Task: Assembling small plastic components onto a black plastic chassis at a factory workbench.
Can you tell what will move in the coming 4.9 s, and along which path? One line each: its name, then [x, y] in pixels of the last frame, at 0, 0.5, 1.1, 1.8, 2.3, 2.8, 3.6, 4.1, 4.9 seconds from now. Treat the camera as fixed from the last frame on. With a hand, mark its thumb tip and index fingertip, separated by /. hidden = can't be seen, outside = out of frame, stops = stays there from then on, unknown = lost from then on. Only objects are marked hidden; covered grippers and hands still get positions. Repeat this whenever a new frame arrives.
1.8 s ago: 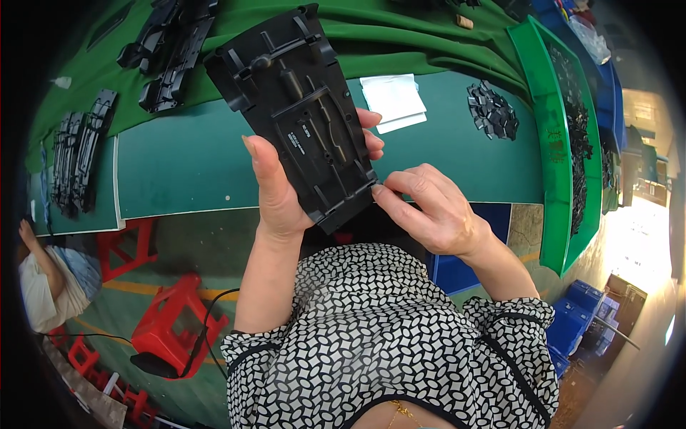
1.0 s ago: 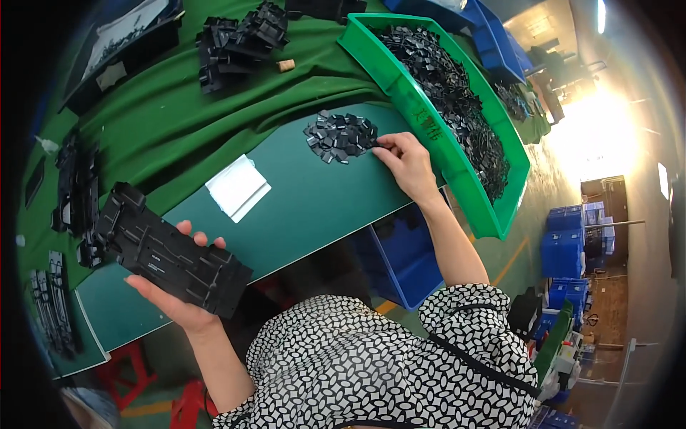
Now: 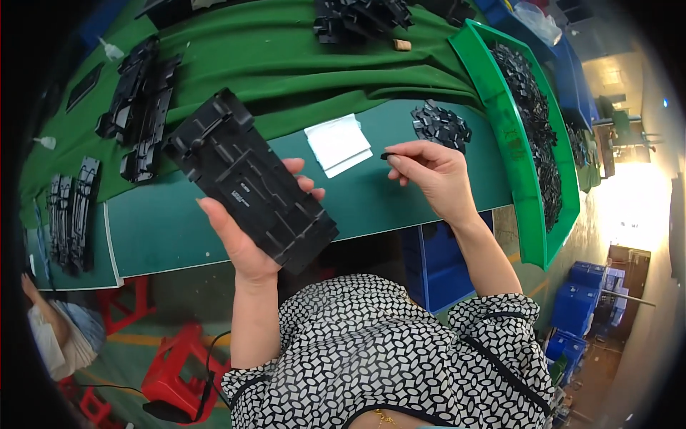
black plastic car chassis: [252, 182] [254, 181] [254, 180] [254, 181] [254, 183] [266, 168] [273, 168] stops
small black plastic clip: [386, 157] [341, 136] [342, 133] [342, 136] [340, 141] [350, 203] [301, 254] [298, 252] [294, 250]
left hand: [193, 205]/[264, 148] [195, 203]/[270, 146] [195, 202]/[274, 148] [192, 205]/[276, 150] [193, 205]/[272, 149] [197, 187]/[293, 139] unknown
right hand: [398, 158]/[391, 152] [358, 138]/[350, 132] [354, 135]/[353, 129] [355, 138]/[353, 131] [355, 144]/[350, 141] [369, 210]/[353, 205] [329, 264]/[308, 259] [329, 264]/[305, 255] [329, 264]/[304, 252]

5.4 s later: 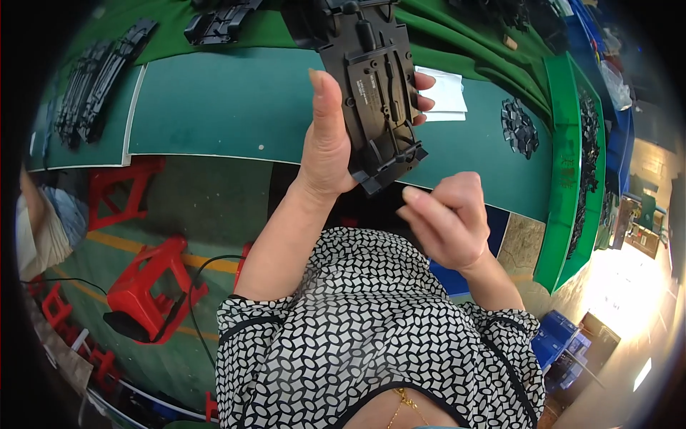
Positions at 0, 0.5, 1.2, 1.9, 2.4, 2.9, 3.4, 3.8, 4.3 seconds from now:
black plastic car chassis: [368, 88] [351, 81] [359, 76] outside outside stops
black plastic car chassis: [227, 21] [227, 21] [227, 21] [227, 21] outside outside [429, 42] [417, 63] [389, 146]
left hand: [294, 76]/[408, 63] [273, 94]/[397, 64] [279, 74]/[363, 50] [328, 64]/[393, 52] [334, 64]/[382, 60] [338, 69]/[384, 69] [362, 68]/[407, 67] [353, 66]/[403, 70] [351, 58]/[423, 86]
right hand: [407, 206]/[409, 195] [420, 194]/[420, 187] [435, 162]/[428, 157] [512, 3]/[501, 10] [259, 7]/[271, 19] outside/[292, 4] [464, 78]/[461, 94] [456, 129]/[455, 124] [451, 135]/[462, 103]

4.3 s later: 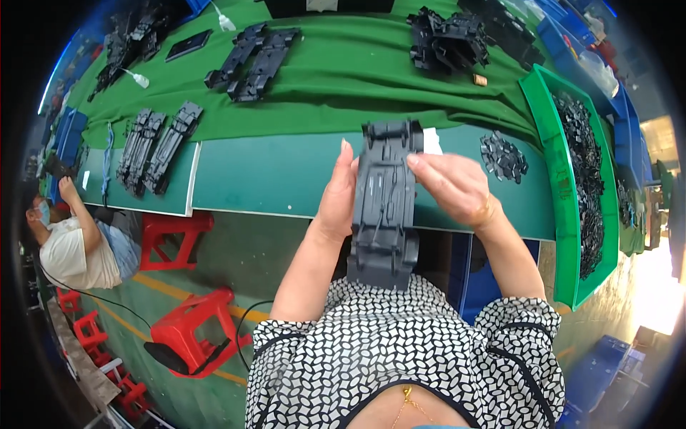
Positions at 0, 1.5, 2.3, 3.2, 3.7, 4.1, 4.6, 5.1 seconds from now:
black plastic car chassis: [384, 202] [366, 168] [369, 164] [361, 160] stops
small black plastic clip: hidden [516, 178] [472, 185] [443, 159] [423, 145] [422, 146] [432, 139] [424, 146]
left hand: [342, 141]/[401, 150] [316, 149]/[368, 136] [319, 148]/[382, 140] [314, 152]/[382, 142] [313, 153]/[383, 143] unknown
right hand: [424, 183]/[416, 158] [520, 187]/[522, 180] [479, 190]/[474, 182] [450, 161]/[448, 158] [432, 146]/[431, 141] [430, 148]/[431, 143] [442, 147]/[441, 143] [436, 146]/[436, 143]

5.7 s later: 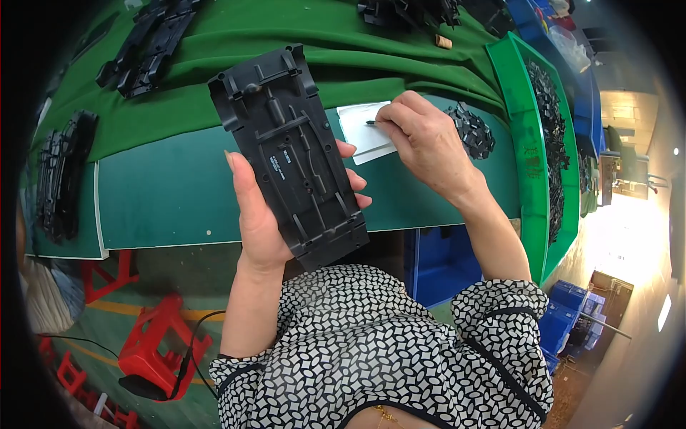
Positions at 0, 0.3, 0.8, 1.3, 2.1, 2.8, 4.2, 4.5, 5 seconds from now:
black plastic car chassis: [289, 157] [290, 160] [289, 158] [286, 159] [284, 160] [287, 167] [278, 171] stops
small black plastic clip: [371, 123] [398, 111] [377, 220] [367, 225] [359, 220] [358, 218] [356, 229] [352, 226] [352, 224]
left hand: [215, 160]/[328, 127] [222, 156]/[325, 127] [217, 152]/[325, 125] [210, 162]/[323, 126] [201, 180]/[322, 132] [210, 192]/[328, 134] [193, 217]/[310, 139] [193, 230]/[317, 147] [193, 228]/[319, 153]
right hand: [385, 124]/[385, 118] [412, 118]/[410, 113] [396, 237]/[394, 228] [385, 245]/[383, 239] [375, 242]/[379, 237] [375, 242]/[379, 237] [368, 236]/[361, 245] [358, 231]/[351, 245] [357, 229]/[354, 245]

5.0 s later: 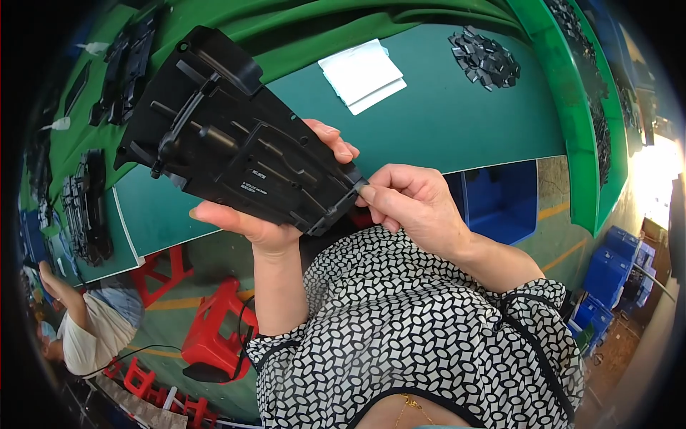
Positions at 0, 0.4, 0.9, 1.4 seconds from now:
black plastic car chassis: [249, 150] [254, 149] [256, 135] [256, 138]
left hand: [182, 229]/[285, 119] [190, 210]/[285, 107] [187, 167]/[255, 99] [189, 169]/[269, 106]
right hand: [366, 190]/[367, 208] [372, 202]/[374, 217] [513, 66]/[511, 59] [477, 41]/[476, 40]

